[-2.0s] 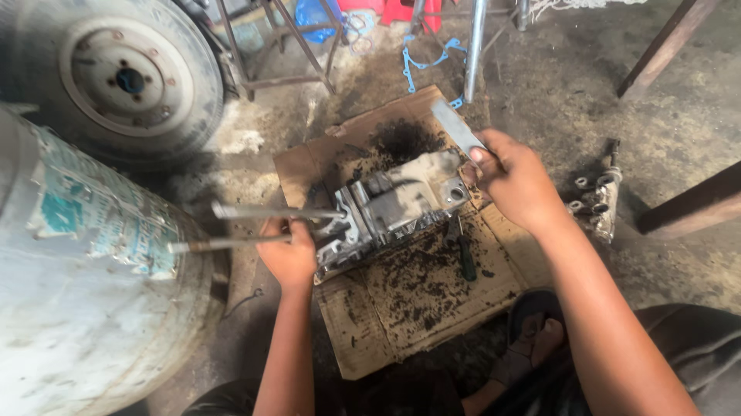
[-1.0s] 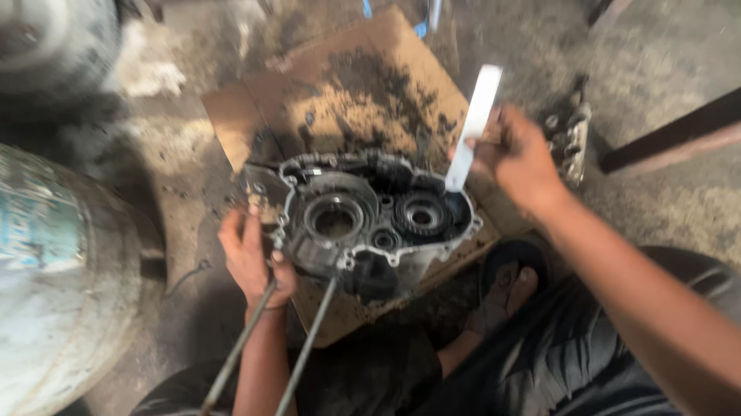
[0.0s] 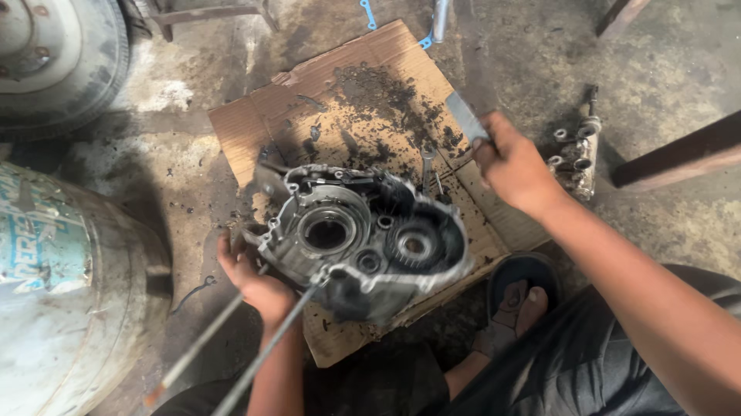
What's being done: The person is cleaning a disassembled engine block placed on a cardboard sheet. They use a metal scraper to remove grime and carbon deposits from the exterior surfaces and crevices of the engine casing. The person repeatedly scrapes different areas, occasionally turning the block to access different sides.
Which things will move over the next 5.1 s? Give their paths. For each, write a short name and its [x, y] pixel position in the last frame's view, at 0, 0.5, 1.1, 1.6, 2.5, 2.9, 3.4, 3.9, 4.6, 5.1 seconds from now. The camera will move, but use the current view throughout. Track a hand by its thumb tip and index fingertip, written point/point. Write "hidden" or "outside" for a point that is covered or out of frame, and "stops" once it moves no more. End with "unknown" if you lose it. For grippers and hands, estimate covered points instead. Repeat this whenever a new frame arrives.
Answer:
metal engine casing with two long studs: [361, 240] [358, 238] [362, 248] [363, 243] [365, 246] [367, 249] [366, 246] [353, 243] [393, 225] [375, 196]
flat metal scraper blade: [469, 122] [421, 216] [418, 210] [422, 194] [437, 162] [411, 192] [418, 196] [401, 198] [526, 90] [544, 81]
left hand: [239, 253]/[229, 234] [251, 243]/[240, 212] [261, 254]/[276, 247] [292, 249]/[305, 245] [293, 255]/[305, 251] [285, 260]/[285, 228] [272, 256]/[269, 221] [259, 251]/[250, 219] [319, 230]/[342, 200] [263, 165]/[268, 148]
right hand: [483, 152]/[480, 145] [433, 230]/[431, 216] [432, 217]/[436, 210] [430, 210]/[432, 202] [447, 172]/[457, 168] [417, 205]/[437, 210] [437, 198]/[446, 198] [425, 223]/[428, 216] [529, 108]/[526, 110] [527, 98]/[530, 93]

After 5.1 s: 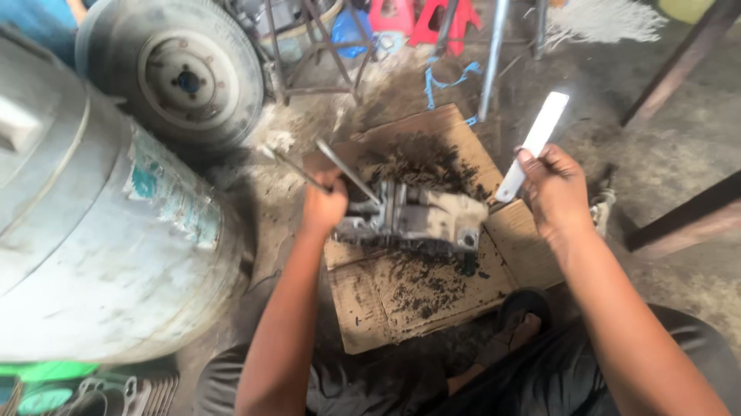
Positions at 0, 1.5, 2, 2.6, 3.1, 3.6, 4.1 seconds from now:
metal engine casing with two long studs: [408, 217] [386, 219] [388, 212] [392, 222] [388, 226] [388, 225] [387, 231]
flat metal scraper blade: [533, 147] [432, 150] [472, 192] [458, 186] [455, 200] [452, 200] [440, 207]
left hand: [333, 181]/[338, 171] [314, 205]/[325, 205] [317, 199]/[328, 198] [322, 212]/[333, 208] stops
right hand: [521, 156]/[523, 154] [416, 175]/[407, 164] [454, 195]/[448, 196] [449, 179]/[451, 180] [448, 196]/[447, 199] [448, 194]/[445, 196] [435, 206]/[435, 210]

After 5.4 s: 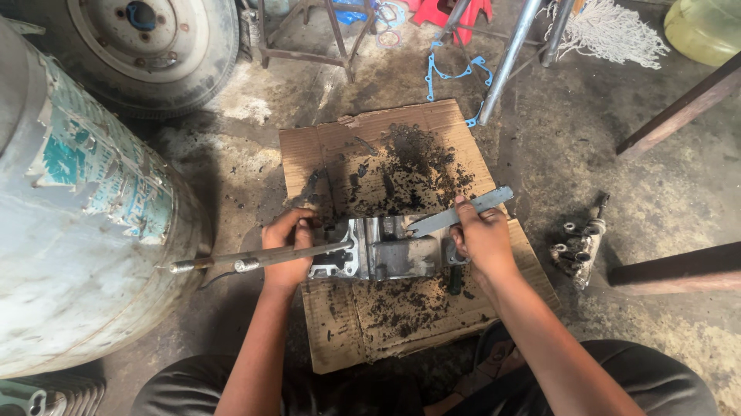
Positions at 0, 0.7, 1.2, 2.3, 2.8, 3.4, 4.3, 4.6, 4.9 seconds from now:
metal engine casing with two long studs: [382, 248] [381, 246] [379, 246] [385, 234] [386, 229] [378, 232] [384, 240] [385, 245] [380, 233]
flat metal scraper blade: [460, 213] [463, 211] [457, 210] [466, 206] [463, 163] [455, 121] [428, 157] [413, 166] [426, 135]
right hand: [459, 197]/[457, 217] [462, 196]/[456, 216] [457, 203]/[452, 219] [454, 202]/[452, 207] [449, 167]/[445, 166] [431, 140]/[432, 141] [424, 154]/[427, 153] [413, 161]/[413, 159] [420, 145]/[421, 147]

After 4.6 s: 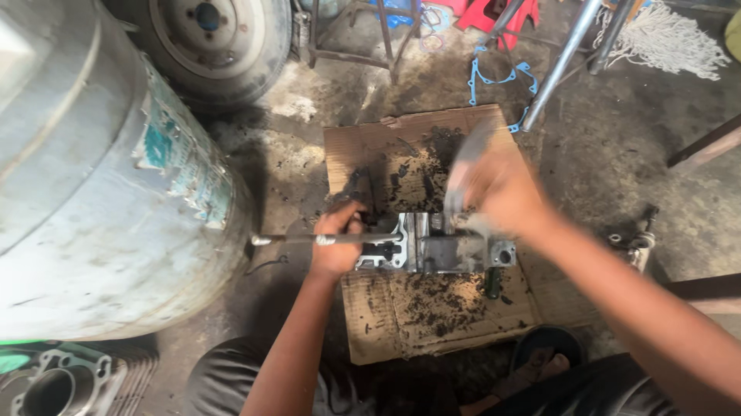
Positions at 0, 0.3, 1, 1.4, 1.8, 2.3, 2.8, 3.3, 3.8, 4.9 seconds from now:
metal engine casing with two long studs: [426, 243] [419, 230] [416, 234] [418, 230] [415, 231] [424, 232] [417, 212] [423, 220] [408, 238] [436, 224]
flat metal scraper blade: [465, 168] [480, 138] [505, 138] [479, 170] [501, 160] [568, 147] [486, 163] [481, 176] [446, 283] [519, 227]
left hand: [353, 220]/[362, 210] [349, 205]/[353, 203] [346, 203]/[354, 202] [350, 200]/[360, 204] [351, 203]/[359, 202] [350, 201]/[361, 201] [340, 175]/[324, 156] [370, 176]/[272, 177] [386, 161]/[356, 98] [439, 191]/[438, 154]
right hand: [467, 163]/[466, 161] [472, 148]/[473, 150] [484, 165]/[478, 156] [483, 169]/[480, 176] [488, 165]/[474, 170] [551, 152]/[541, 150] [491, 176]/[490, 180] [490, 190]/[493, 181] [450, 291]/[443, 293] [509, 235]/[503, 237]

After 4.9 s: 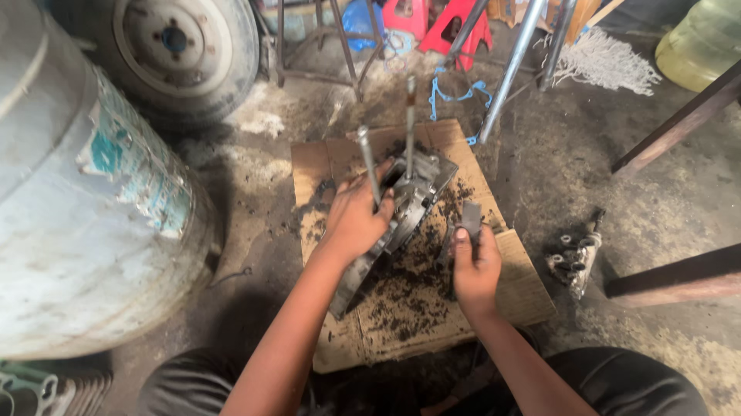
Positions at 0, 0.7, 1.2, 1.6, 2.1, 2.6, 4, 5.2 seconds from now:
flat metal scraper blade: [470, 224] [411, 247] [428, 232] [430, 226] [400, 246] [388, 248] [392, 294] [408, 288]
left hand: [391, 193]/[390, 159] [373, 212]/[334, 158] [354, 218]/[350, 212] [360, 216]/[364, 202] [348, 212]/[354, 201] [354, 215]/[359, 201] [353, 214]/[361, 202] [365, 215]/[375, 201]
right hand: [461, 233]/[457, 235] [422, 250]/[425, 248] [420, 245]/[421, 242] [434, 240]/[429, 253] [420, 250]/[424, 265] [394, 254]/[408, 264] [403, 292]/[420, 295] [427, 291]/[420, 290]

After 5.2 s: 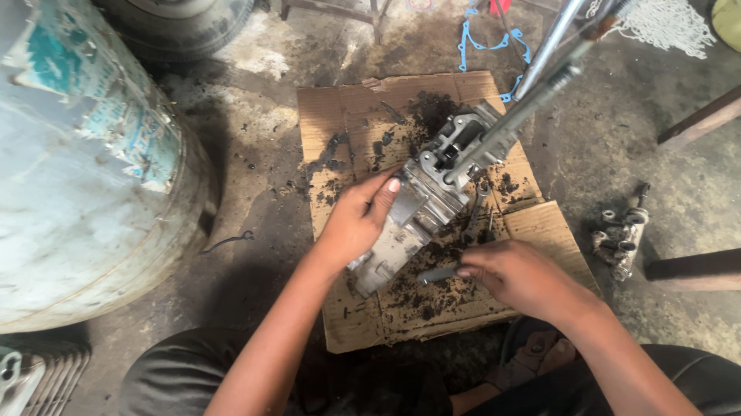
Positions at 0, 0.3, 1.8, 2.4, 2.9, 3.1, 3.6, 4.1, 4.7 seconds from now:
metal engine casing with two long studs: [419, 202] [423, 205] [429, 205] [421, 199] [425, 196] [428, 198] [432, 200] stops
flat metal scraper blade: [442, 274] [426, 240] [439, 236] [442, 241] [445, 228] [439, 232] [447, 236] stops
left hand: [400, 187]/[408, 170] [405, 188]/[406, 171] [407, 187]/[411, 171] [385, 182]/[402, 170] [400, 183]/[402, 165] [406, 188]/[404, 169] [409, 184]/[409, 169] [416, 191]/[418, 176] [410, 187]/[411, 173]
right hand: [465, 279]/[456, 277] [445, 252]/[444, 259] [445, 254]/[459, 264] [450, 259]/[459, 268] [472, 244]/[481, 245] [450, 256]/[465, 262] [452, 248]/[460, 273] [457, 258]/[462, 274] [453, 254]/[468, 269]

